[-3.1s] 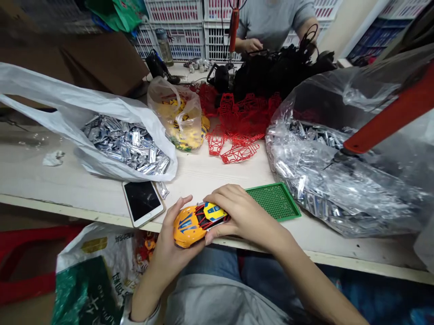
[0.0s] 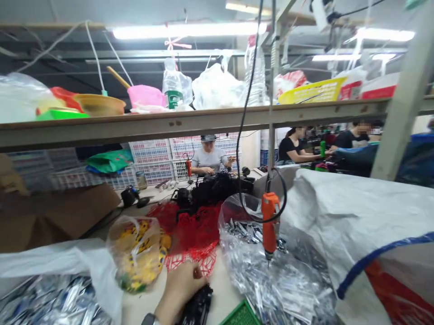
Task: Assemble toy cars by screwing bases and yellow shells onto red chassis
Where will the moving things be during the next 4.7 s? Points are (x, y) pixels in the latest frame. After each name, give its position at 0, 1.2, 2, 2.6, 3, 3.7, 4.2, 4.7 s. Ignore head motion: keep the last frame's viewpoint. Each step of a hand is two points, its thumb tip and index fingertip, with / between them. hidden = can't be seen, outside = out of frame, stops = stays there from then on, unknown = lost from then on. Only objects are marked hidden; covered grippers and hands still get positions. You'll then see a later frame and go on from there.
black toy car base: (197, 305) (198, 293) (196, 271) (188, 275) (193, 281) (188, 280) (193, 269) (196, 271)
red lattice chassis frame: (205, 263) (213, 264) (219, 267) (213, 271) (216, 281) (202, 292) (208, 273) (207, 275)
left hand: (201, 279)/(200, 281) (193, 274)/(196, 257) (199, 272)/(184, 252) (191, 261)/(186, 255) (193, 261)/(195, 264) (187, 258)/(192, 260) (192, 266)/(186, 262) (200, 283)/(191, 265)

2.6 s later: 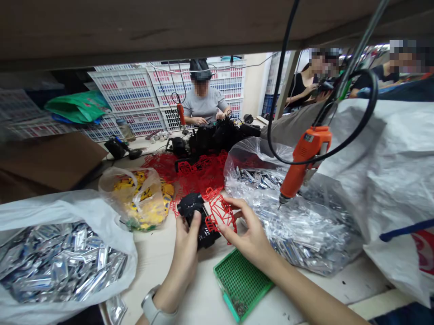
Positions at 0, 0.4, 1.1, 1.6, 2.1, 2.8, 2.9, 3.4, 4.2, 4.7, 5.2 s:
black toy car base: (197, 219) (204, 225) (198, 225) (204, 216) (208, 219) (205, 225) (204, 226) (205, 224) (202, 228) (206, 222) (208, 223)
red lattice chassis frame: (220, 212) (222, 219) (210, 228) (215, 214) (214, 216) (206, 222) (206, 223) (206, 222) (201, 223) (207, 217) (209, 219)
left hand: (200, 209)/(192, 202) (203, 209)/(203, 209) (196, 207)/(200, 206) (203, 215)/(194, 209) (215, 231)/(200, 212) (206, 213)/(200, 212) (206, 213)/(199, 212) (208, 214)/(200, 207) (201, 217)/(201, 214) (206, 212)/(199, 206) (204, 217)/(201, 204)
right hand: (221, 222)/(223, 201) (236, 223)/(216, 217) (225, 228)/(206, 228) (217, 228)/(219, 210) (215, 232)/(216, 213) (213, 225)/(206, 211) (213, 226)/(205, 215) (214, 230)/(211, 206) (243, 181)/(249, 176) (244, 177)/(248, 173) (251, 172)/(248, 169)

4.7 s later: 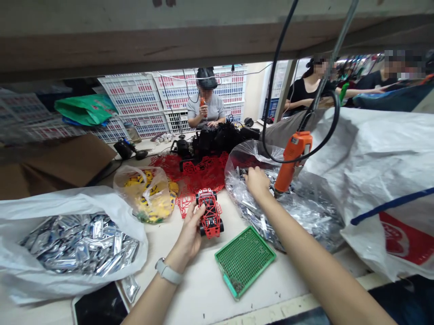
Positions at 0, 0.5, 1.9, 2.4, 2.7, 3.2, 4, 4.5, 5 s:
silver side panel: hidden (247, 169) (220, 206) (230, 199) (223, 196) (219, 199) (220, 220) (216, 219) (213, 218)
left hand: (209, 204)/(203, 201) (207, 210)/(204, 199) (203, 199)/(212, 201) (207, 200)/(212, 206) (208, 201)/(203, 202) (208, 201)/(201, 200) (211, 203)/(207, 204) (210, 202)/(208, 206) (217, 213)/(206, 199)
right hand: (243, 176)/(247, 173) (250, 171)/(247, 169) (227, 201)/(214, 200) (231, 197)/(225, 194) (221, 200)/(228, 181) (224, 201)/(216, 197) (217, 214)/(211, 209) (216, 210)/(209, 207) (214, 208)/(212, 193)

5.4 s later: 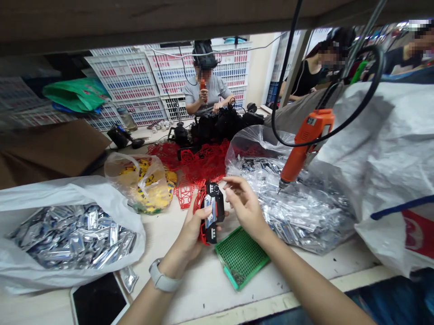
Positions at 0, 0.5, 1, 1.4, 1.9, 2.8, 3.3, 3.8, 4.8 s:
orange electric screwdriver: (306, 144) (304, 146) (304, 192) (298, 196) (291, 196) (261, 208) (256, 207) (266, 197) (291, 187)
black toy car base: (214, 213) (221, 235) (236, 296) (192, 276) (200, 270) (203, 273) (203, 273) (208, 276) (200, 269)
red lattice chassis frame: (203, 212) (207, 234) (218, 286) (182, 280) (188, 272) (189, 273) (189, 273) (194, 275) (188, 270)
silver side panel: (210, 211) (217, 232) (230, 306) (188, 273) (197, 267) (201, 272) (202, 271) (208, 273) (197, 266)
left hand: (214, 205)/(207, 191) (219, 229)/(219, 210) (229, 301)/(226, 257) (190, 259)/(193, 250) (197, 253)/(195, 244) (202, 258)/(193, 243) (201, 256)/(193, 243) (207, 260)/(197, 247) (196, 253)/(191, 248)
right hand: (227, 190)/(223, 181) (322, 144)/(292, 152) (265, 207)/(267, 197) (262, 204)/(267, 197) (259, 205)/(265, 197) (221, 222)/(231, 212) (217, 222)/(226, 213) (226, 217)/(231, 207) (259, 197)/(265, 191)

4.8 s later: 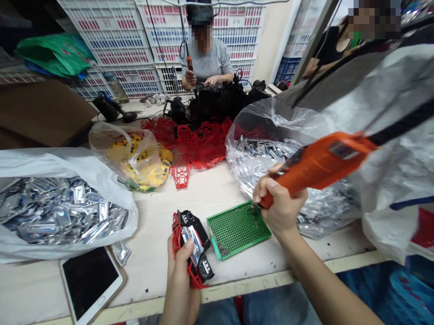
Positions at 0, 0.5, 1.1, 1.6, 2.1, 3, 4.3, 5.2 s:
orange electric screwdriver: (313, 167) (317, 199) (302, 205) (301, 201) (304, 203) (313, 194) hidden (277, 207)
black toy car base: (195, 247) (197, 247) (198, 247) (198, 247) (198, 247) (203, 254) stops
red lattice chassis frame: (182, 248) (184, 248) (184, 248) (184, 248) (184, 248) (188, 253) (187, 250) (189, 256)
silver side panel: (192, 245) (194, 244) (196, 244) (196, 245) (196, 244) (199, 246) (198, 247) (199, 250)
left hand: (191, 233)/(186, 227) (191, 234)/(187, 227) (193, 234)/(186, 225) (193, 234)/(185, 224) (193, 234)/(187, 226) (198, 247)/(196, 227) (196, 252)/(200, 253) (196, 234)/(198, 216)
right hand: (266, 179)/(272, 173) (253, 215)/(257, 204) (246, 218)/(252, 205) (245, 215)/(251, 202) (247, 216)/(251, 203) (272, 199)/(273, 188) (251, 224)/(259, 205) (238, 220)/(241, 210)

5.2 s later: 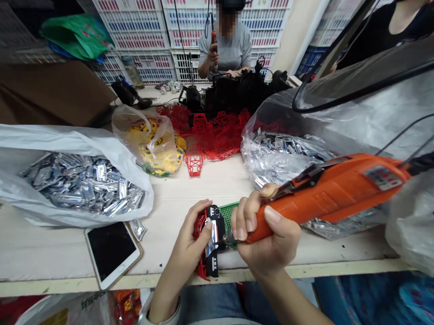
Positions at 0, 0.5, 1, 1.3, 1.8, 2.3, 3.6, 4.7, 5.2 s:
orange electric screwdriver: (322, 194) (337, 187) (347, 194) (345, 197) (333, 205) (329, 195) (307, 155) stops
black toy car base: (214, 240) (215, 240) (215, 238) (216, 238) (216, 237) (216, 240) (156, 236) (119, 281) (191, 260)
red lattice chassis frame: (201, 239) (203, 238) (202, 235) (205, 239) (205, 238) (207, 239) (148, 237) (103, 284) (176, 260)
silver side panel: (212, 236) (214, 238) (213, 231) (213, 233) (214, 233) (215, 235) (141, 266) hidden hidden
silver side panel: (138, 229) (138, 229) (138, 229) (138, 229) (138, 229) (138, 229) hidden (165, 241) (180, 280)
left hand: (209, 220)/(211, 204) (208, 228)/(218, 226) (214, 230)/(221, 233) (204, 221)/(215, 206) (206, 219)/(212, 202) (208, 219)/(212, 205) (145, 269)/(55, 283) (68, 293)/(104, 249) (157, 261)/(171, 214)
right hand: (264, 208)/(267, 199) (277, 201)/(277, 188) (282, 206)/(285, 191) (273, 208)/(283, 192) (258, 214)/(268, 207) (232, 215)/(237, 203) (150, 244)/(161, 217) (176, 236)/(171, 235) (193, 254)/(180, 265)

